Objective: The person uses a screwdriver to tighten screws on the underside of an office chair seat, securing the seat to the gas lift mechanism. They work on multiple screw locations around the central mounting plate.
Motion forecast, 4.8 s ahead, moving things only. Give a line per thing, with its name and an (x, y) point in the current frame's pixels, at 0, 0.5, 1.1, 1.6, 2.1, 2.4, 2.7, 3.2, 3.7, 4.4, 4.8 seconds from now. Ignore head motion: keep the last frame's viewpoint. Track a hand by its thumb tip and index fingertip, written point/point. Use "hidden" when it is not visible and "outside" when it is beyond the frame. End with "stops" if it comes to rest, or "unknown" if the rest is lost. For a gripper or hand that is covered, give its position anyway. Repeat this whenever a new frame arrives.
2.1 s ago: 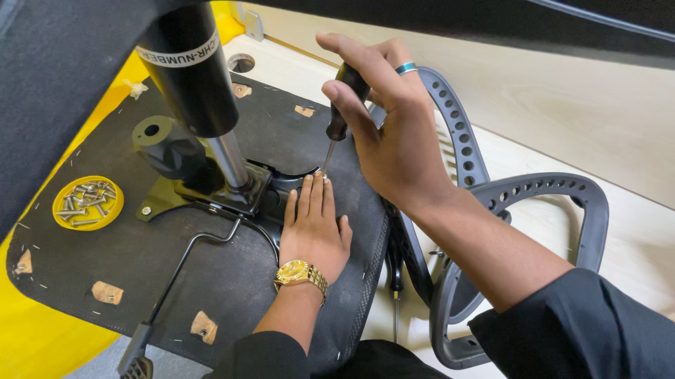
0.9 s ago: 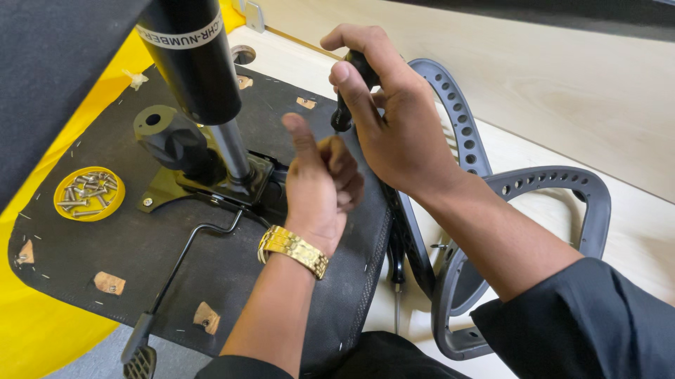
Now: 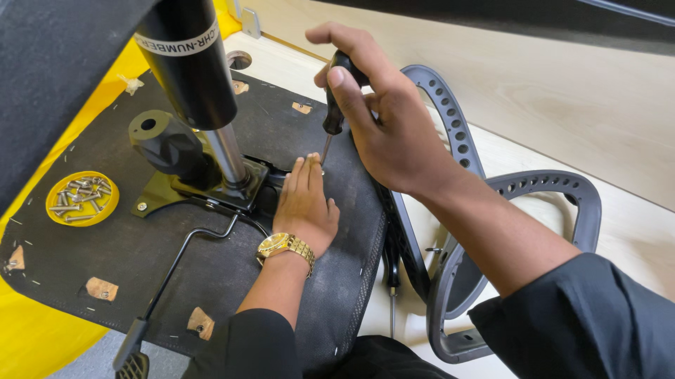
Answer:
black-handled screwdriver: (333, 123) (330, 123) (355, 123) (367, 117) (364, 124) (342, 116) (353, 110) (341, 117) (340, 116) (332, 116) (328, 121)
left hand: (332, 201)/(313, 153) (324, 200)/(309, 166) stops
right hand: (330, 77)/(314, 32) (328, 85)/(320, 35) (360, 90)/(377, 45) (372, 83)/(399, 46) (361, 96)/(382, 54) (337, 88)/(347, 22) (360, 61)/(374, 11) (345, 72)/(338, 42) (348, 55)/(329, 21) (323, 57)/(320, 30) (317, 73)/(313, 41)

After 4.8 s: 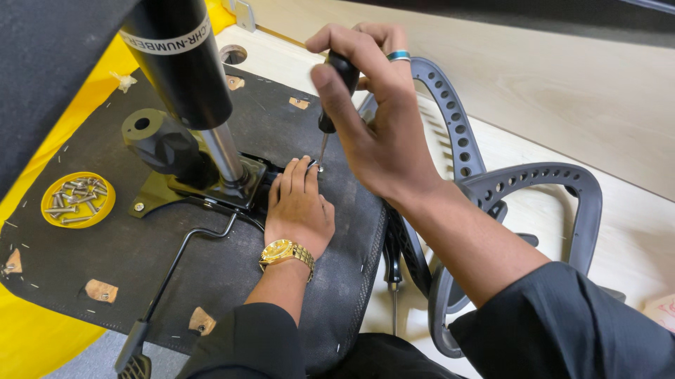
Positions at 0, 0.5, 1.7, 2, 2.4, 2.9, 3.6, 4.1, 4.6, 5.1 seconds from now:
black-handled screwdriver: (327, 122) (336, 130) (328, 118) (346, 115) (401, 148) (370, 196) (368, 199) (368, 200) (358, 213) (357, 216)
left hand: (322, 198)/(312, 164) (322, 198)/(314, 164) (322, 198)/(311, 163) (322, 198)/(313, 166) (322, 199)/(318, 174) (321, 186)/(329, 165) (320, 167)/(316, 170) (330, 181)/(327, 170) (325, 170)/(324, 165) (327, 167)/(323, 165)
right hand: (314, 72)/(310, 38) (330, 100)/(333, 53) (316, 83)/(319, 44) (341, 78)/(351, 34) (417, 88)/(437, 52) (377, 143)/(391, 121) (372, 147)/(387, 123) (375, 146)/(388, 123) (363, 159)/(376, 138) (367, 160)/(376, 140)

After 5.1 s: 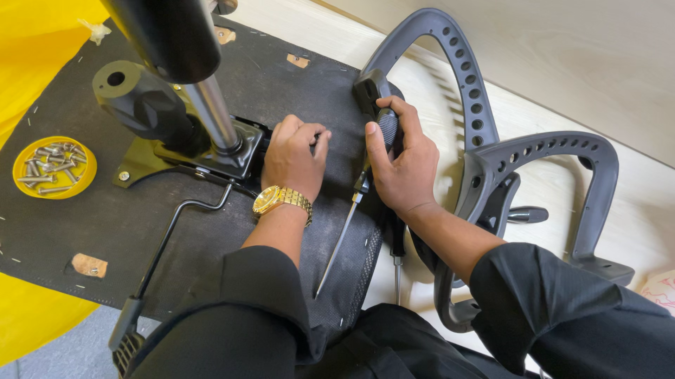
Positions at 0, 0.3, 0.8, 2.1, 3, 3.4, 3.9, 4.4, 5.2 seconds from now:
right hand: (371, 127)/(381, 104) (370, 128)/(381, 106) (368, 130)/(379, 107) (368, 130)/(378, 107) (365, 132)/(374, 113) stops

